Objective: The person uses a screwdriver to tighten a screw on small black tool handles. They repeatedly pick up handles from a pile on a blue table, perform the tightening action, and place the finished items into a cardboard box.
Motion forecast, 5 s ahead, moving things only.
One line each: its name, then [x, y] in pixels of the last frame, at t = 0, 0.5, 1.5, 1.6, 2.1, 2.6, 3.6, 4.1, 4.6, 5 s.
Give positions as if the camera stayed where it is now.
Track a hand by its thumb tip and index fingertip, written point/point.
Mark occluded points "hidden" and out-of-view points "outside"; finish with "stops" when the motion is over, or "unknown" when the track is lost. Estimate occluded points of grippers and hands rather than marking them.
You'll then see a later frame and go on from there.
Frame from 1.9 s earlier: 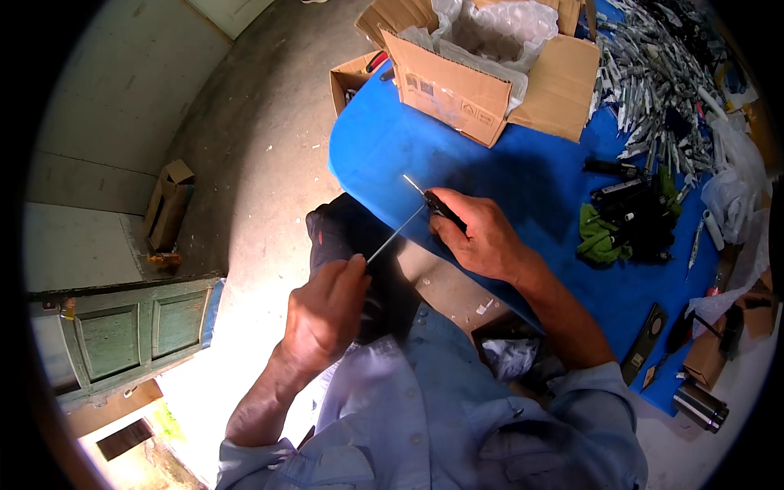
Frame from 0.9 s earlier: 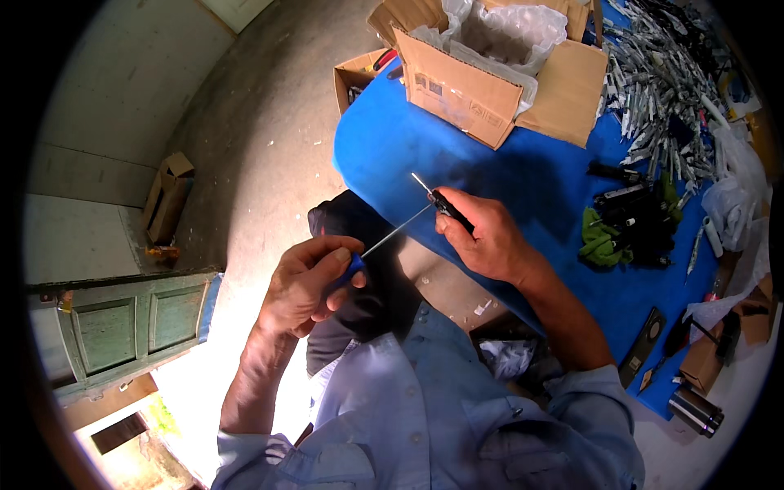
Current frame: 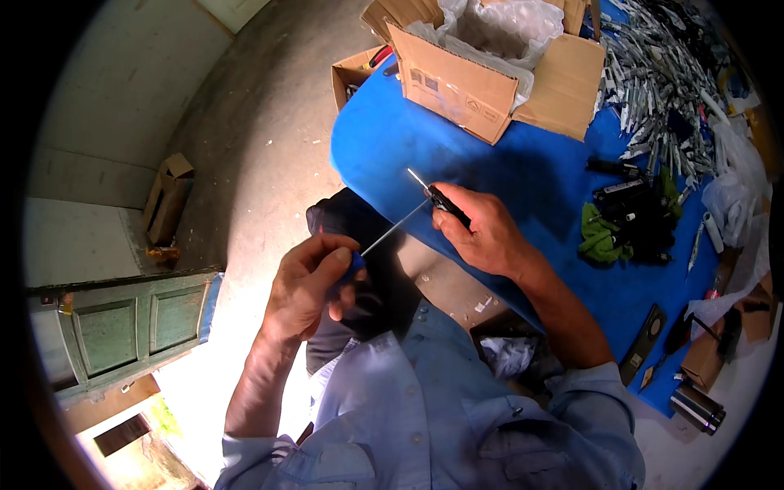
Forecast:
blue-handled screwdriver: [366, 252] [373, 252] [363, 248] [365, 247] [374, 251] [369, 250] [371, 253] [370, 250] [365, 255] [371, 268]
left hand: [347, 255]/[354, 247] [355, 281]/[361, 256] [338, 250]/[347, 245] [347, 262]/[347, 247] [352, 277]/[364, 254] [349, 275]/[354, 250] [351, 275]/[356, 258] [351, 271]/[350, 252] [348, 258]/[351, 249] [360, 294]/[356, 269]

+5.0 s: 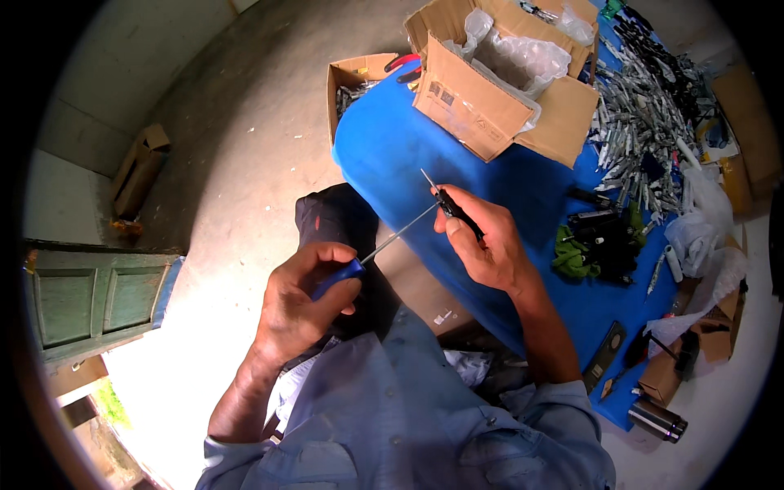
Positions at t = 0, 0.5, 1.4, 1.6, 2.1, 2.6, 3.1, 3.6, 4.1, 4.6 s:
blue-handled screwdriver: [366, 260] [356, 284] [371, 346] [394, 346] [411, 330] [388, 346] [387, 344] [413, 259] [415, 236] [409, 237]
black tool handle with metal tip: [457, 212] [462, 233] [504, 307] [531, 313] [533, 298] [527, 308] [532, 302] [529, 230] [506, 205] [490, 205]
left hand: [353, 284]/[350, 259] [326, 283]/[346, 276] [354, 363]/[352, 340] [376, 361]/[378, 338] [395, 353]/[396, 327] [367, 359]/[381, 330] [364, 363]/[373, 336] [397, 267]/[405, 259] [402, 236]/[408, 237] [402, 253]/[395, 230]
right hand: [450, 221]/[439, 194] [455, 244]/[444, 209] [485, 321]/[483, 281] [512, 328]/[511, 287] [518, 309]/[514, 267] [510, 328]/[506, 284] [512, 321]/[507, 271] [511, 243]/[505, 206] [496, 214]/[484, 190] [483, 211]/[466, 195]

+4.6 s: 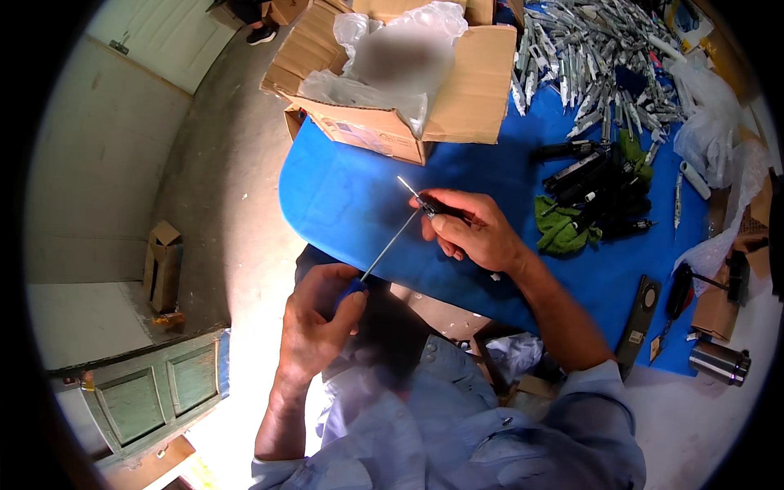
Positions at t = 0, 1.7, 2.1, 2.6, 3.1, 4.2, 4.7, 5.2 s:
black tool handle with metal tip: [442, 209] [435, 214] [430, 218] stops
left hand: [360, 295]/[352, 272] [352, 293]/[348, 270] [350, 295]/[358, 273] [345, 273]/[356, 269] [354, 297]/[360, 277] [336, 277]/[354, 276] [350, 291]/[352, 271] [354, 298]/[347, 277]
right hand: [434, 220]/[414, 208] [430, 225]/[413, 201] [423, 231]/[411, 201] [424, 230]/[414, 202] [421, 230]/[410, 204] stops

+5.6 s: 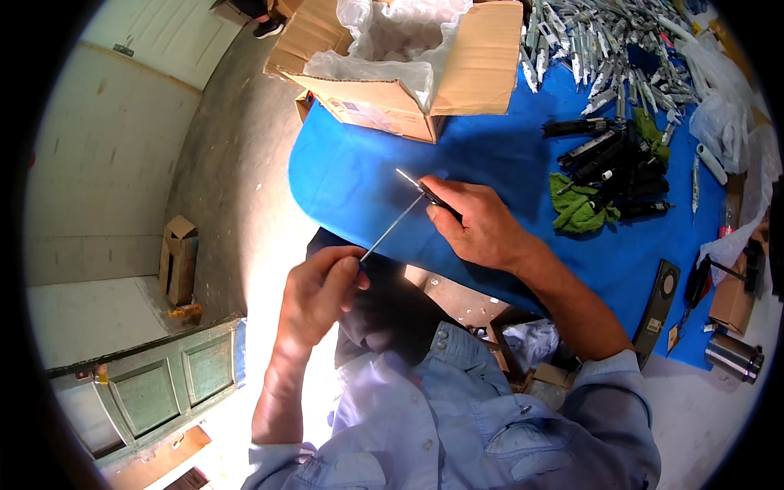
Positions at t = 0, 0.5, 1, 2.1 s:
left hand: [351, 260]/[361, 255] [357, 280]/[351, 257] [356, 276]/[350, 257] [344, 261]/[360, 260]

